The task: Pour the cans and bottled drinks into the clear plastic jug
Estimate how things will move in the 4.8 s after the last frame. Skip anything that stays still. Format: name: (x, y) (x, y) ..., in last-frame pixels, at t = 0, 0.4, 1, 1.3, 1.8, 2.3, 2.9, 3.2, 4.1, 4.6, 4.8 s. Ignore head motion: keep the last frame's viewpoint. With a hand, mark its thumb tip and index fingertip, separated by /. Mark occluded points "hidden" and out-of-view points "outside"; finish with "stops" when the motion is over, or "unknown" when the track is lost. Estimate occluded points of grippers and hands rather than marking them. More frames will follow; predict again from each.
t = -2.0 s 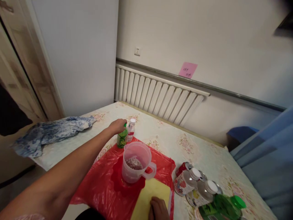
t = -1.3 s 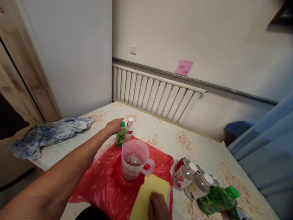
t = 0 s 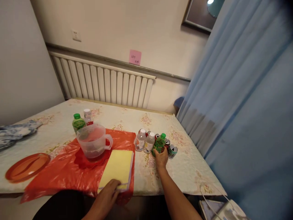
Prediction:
green tea bottle: (159, 145) (158, 146) (126, 167) (116, 156) (115, 129) (110, 125) (106, 121) (106, 121) (109, 131) (113, 156) (111, 161)
green bottle cap: (163, 136) (161, 138) (114, 164) (83, 166) (76, 187) (75, 188) (76, 187) (76, 188) (73, 181) (88, 157) (91, 160)
left hand: (118, 190)/(122, 186) (118, 188)/(122, 184) (114, 166)/(120, 159) (89, 167)/(93, 161) (79, 186)/(82, 180) (78, 187)/(82, 181) (79, 187)/(83, 180) (79, 187)/(83, 180) (75, 180)/(80, 174) (89, 160)/(91, 153) (93, 162)/(96, 154)
right hand: (155, 148)/(162, 145) (154, 149)/(160, 148) (131, 172)/(128, 160) (123, 161)/(118, 150) (124, 130)/(119, 123) (116, 123)/(111, 120) (104, 123)/(104, 119) (102, 124)/(102, 119) (117, 131)/(114, 125) (120, 161)/(113, 153) (120, 166)/(113, 155)

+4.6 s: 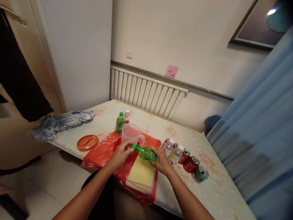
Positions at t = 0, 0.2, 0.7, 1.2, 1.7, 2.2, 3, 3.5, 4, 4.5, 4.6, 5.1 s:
green tea bottle: (147, 153) (146, 157) (145, 160) (135, 164) (110, 133) (113, 129) stops
green bottle cap: (134, 147) (136, 150) (136, 152) (127, 153) (105, 123) (114, 119) (116, 118) stops
clear bottle with yellow-patterned label: (176, 155) (176, 155) (176, 155) (176, 155) (176, 155) (176, 155) (176, 155) (176, 155) (176, 154) (171, 162) (166, 164) (147, 154)
white bottle cap: (181, 149) (181, 149) (181, 149) (181, 149) (181, 149) (181, 149) (181, 149) (181, 149) (181, 147) (174, 154) (167, 156) (139, 150)
left hand: (133, 150)/(134, 144) (136, 152)/(138, 147) (136, 155)/(140, 150) (129, 155)/(133, 148) (107, 125)/(109, 120) (114, 121)/(115, 118) (115, 122)/(114, 115) (114, 149)/(113, 145) (128, 176)/(129, 173) (149, 169)/(150, 162) (153, 164)/(155, 154) (140, 152)/(141, 147)
right hand: (152, 160)/(148, 151) (153, 164)/(148, 153) (149, 168)/(146, 156) (140, 175)/(141, 157) (144, 176)/(143, 168) (144, 178)/(141, 171) (145, 179)/(141, 171) (163, 170)/(166, 165) (174, 154)/(180, 153) (168, 166)/(173, 159) (165, 170)/(169, 159) (151, 161)/(148, 149)

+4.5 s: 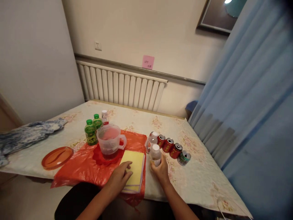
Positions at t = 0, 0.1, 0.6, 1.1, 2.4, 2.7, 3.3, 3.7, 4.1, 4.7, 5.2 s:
clear bottle with yellow-patterned label: (156, 156) (150, 160) (126, 157) (129, 133) (124, 120) (124, 120) (125, 133) (124, 150) (122, 159) (98, 167) (79, 145)
white bottle cap: (156, 148) (148, 153) (112, 157) (95, 170) (93, 178) (92, 178) (96, 155) (108, 149) (108, 156) (81, 160) hidden
left hand: (130, 171)/(132, 163) (134, 165)/(136, 153) (116, 158)/(117, 151) (96, 168)/(99, 166) (92, 177)/(97, 171) (92, 177)/(96, 170) (100, 156)/(101, 151) (110, 152)/(113, 144) (111, 159)/(114, 151) (85, 162)/(89, 151) (77, 136)/(78, 130)
right hand: (153, 161)/(157, 153) (149, 166)/(152, 155) (131, 163)/(126, 151) (134, 138)/(128, 127) (117, 125)/(115, 124) (118, 125)/(116, 124) (127, 139)/(124, 132) (127, 158)/(122, 148) (124, 168)/(120, 159) (107, 183)/(106, 162) (126, 187)/(124, 175)

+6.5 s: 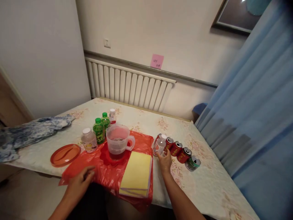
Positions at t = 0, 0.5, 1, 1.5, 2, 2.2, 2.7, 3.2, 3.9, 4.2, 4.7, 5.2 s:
clear bottle with red-patterned label: (160, 146) (160, 143) (151, 162) (144, 166) (137, 134) (134, 132) (133, 129) (130, 126) (131, 122) (132, 126) (135, 136) (135, 162)
white bottle cap: (163, 137) (163, 136) (148, 153) (127, 166) (105, 185) (104, 182) (105, 182) (105, 182) (104, 183) (103, 182) (109, 165) (121, 158)
left hand: (94, 172)/(94, 168) (112, 185)/(113, 180) (140, 168)/(140, 151) (133, 167)/(133, 155) (107, 186)/(111, 178) (107, 182)/(111, 174) (107, 182)/(111, 174) (107, 182)/(111, 173) (106, 184)/(110, 175) (105, 183)/(109, 174) (113, 166)/(114, 157) (124, 163)/(127, 152)
right hand: (158, 151)/(165, 148) (156, 145)/(162, 144) (153, 169)/(151, 155) (148, 173)/(144, 157) (145, 139)/(141, 130) (142, 136)/(138, 127) (141, 130)/(135, 125) (134, 125)/(130, 123) (130, 126)/(127, 124) (135, 128)/(130, 124) (138, 143)/(135, 135) (138, 170)/(134, 159)

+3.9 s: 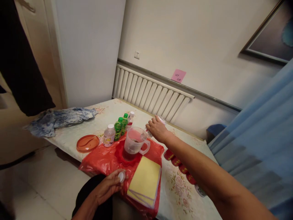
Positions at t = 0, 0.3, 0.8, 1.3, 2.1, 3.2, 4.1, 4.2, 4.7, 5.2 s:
clear bottle with red-patterned label: (154, 126) (153, 130) (154, 140) (151, 163) (146, 171) (138, 176) (101, 144) stops
white bottle cap: (121, 177) (120, 176) (131, 160) (143, 157) (139, 165) (133, 169) (102, 133) stops
left hand: (121, 178)/(125, 171) (121, 177)/(124, 170) (133, 163)/(133, 155) (144, 163)/(147, 153) (142, 169)/(143, 160) (137, 175)/(139, 166) (103, 136)/(103, 128) (103, 136)/(103, 128) (104, 137)/(104, 127) (100, 138)/(97, 126)
right hand: (152, 130)/(148, 128) (155, 133)/(151, 128) (155, 148)/(153, 139) (154, 174)/(152, 162) (149, 183)/(147, 169) (140, 191)/(140, 170) (147, 200)/(143, 183) (147, 201)/(143, 185) (146, 202)/(142, 186) (149, 203)/(144, 187)

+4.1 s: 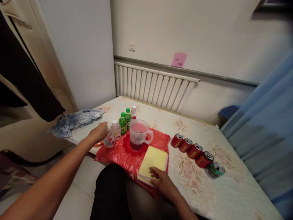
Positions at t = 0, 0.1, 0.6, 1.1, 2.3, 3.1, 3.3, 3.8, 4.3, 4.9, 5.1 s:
teal drink can: (215, 170) (215, 170) (215, 170) (215, 170) (224, 168) (220, 171) (212, 170) (176, 137) (147, 119) (142, 117) (142, 116)
left hand: (108, 131)/(108, 124) (109, 131)/(108, 124) (110, 132)/(108, 124) (106, 133)/(101, 123) (150, 178)/(150, 174) (153, 170)/(152, 167) (152, 164)/(152, 160) (150, 164)/(153, 159) stops
right hand: (153, 182)/(150, 168) (154, 182)/(149, 169) (153, 184)/(149, 171) (155, 184)/(151, 172) (214, 169)/(225, 165) (208, 171)/(216, 166) (201, 172)/(208, 165) (172, 142)/(175, 132) (152, 124)/(148, 115) (147, 118)/(141, 115) (147, 118)/(141, 115)

